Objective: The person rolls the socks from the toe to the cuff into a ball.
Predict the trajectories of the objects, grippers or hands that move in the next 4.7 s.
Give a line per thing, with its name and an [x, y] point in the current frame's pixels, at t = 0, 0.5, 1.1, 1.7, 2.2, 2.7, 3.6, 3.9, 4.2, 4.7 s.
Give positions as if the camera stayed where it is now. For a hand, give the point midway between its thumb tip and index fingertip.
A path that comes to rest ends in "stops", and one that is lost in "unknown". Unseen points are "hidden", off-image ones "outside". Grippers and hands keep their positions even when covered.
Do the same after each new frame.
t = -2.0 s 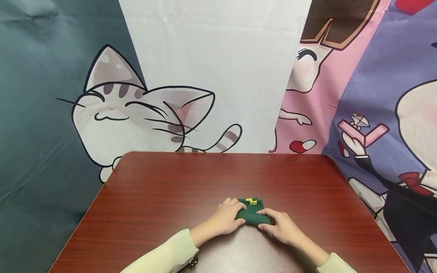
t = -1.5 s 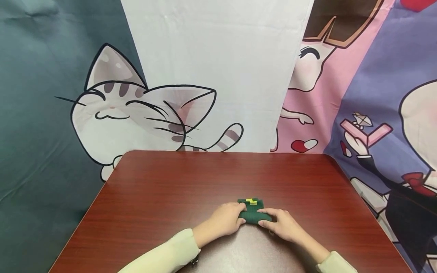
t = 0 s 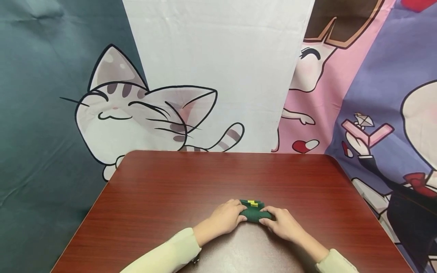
dark green socks with yellow marks: [254, 212] [254, 211] [255, 210] [255, 207] [255, 206] [255, 207] [252, 210] [249, 212] [248, 210] [244, 205]
left hand: [247, 215] [246, 213] [245, 207] [247, 203] [247, 207] [248, 211] [247, 215] [246, 217] [245, 211] [241, 206]
right hand: [259, 219] [259, 216] [260, 213] [262, 209] [260, 207] [261, 210] [254, 209] [252, 214] [252, 215] [247, 209]

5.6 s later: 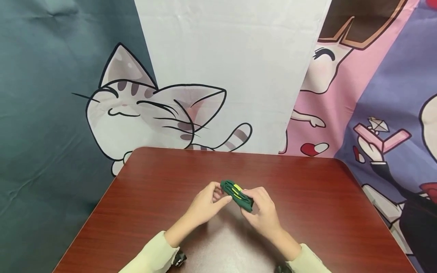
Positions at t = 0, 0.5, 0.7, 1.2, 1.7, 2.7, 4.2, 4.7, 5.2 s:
dark green socks with yellow marks: [237, 196] [231, 195] [231, 196] [230, 198] [226, 202] [231, 207] [232, 207] [235, 203] [233, 198]
left hand: [228, 194] [228, 196] [228, 195] [227, 197] [226, 200] [232, 206] [230, 209] [234, 203] [233, 193]
right hand: [242, 200] [235, 200] [235, 203] [233, 207] [232, 214] [233, 207] [239, 194] [234, 189] [234, 186]

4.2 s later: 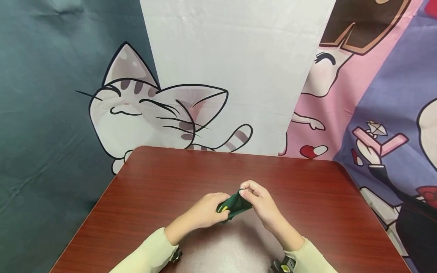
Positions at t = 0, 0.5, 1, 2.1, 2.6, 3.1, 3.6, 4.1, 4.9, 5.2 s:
dark green socks with yellow marks: [233, 206] [235, 202] [234, 198] [228, 197] [229, 187] [232, 183] [233, 185] [232, 185] [234, 196] [232, 197]
left hand: [230, 209] [234, 202] [234, 193] [227, 191] [226, 179] [227, 179] [226, 181] [227, 182] [231, 188] [231, 188]
right hand: [240, 194] [235, 188] [235, 185] [241, 207] [234, 212] [233, 208] [240, 210] [238, 209] [238, 193] [238, 194]

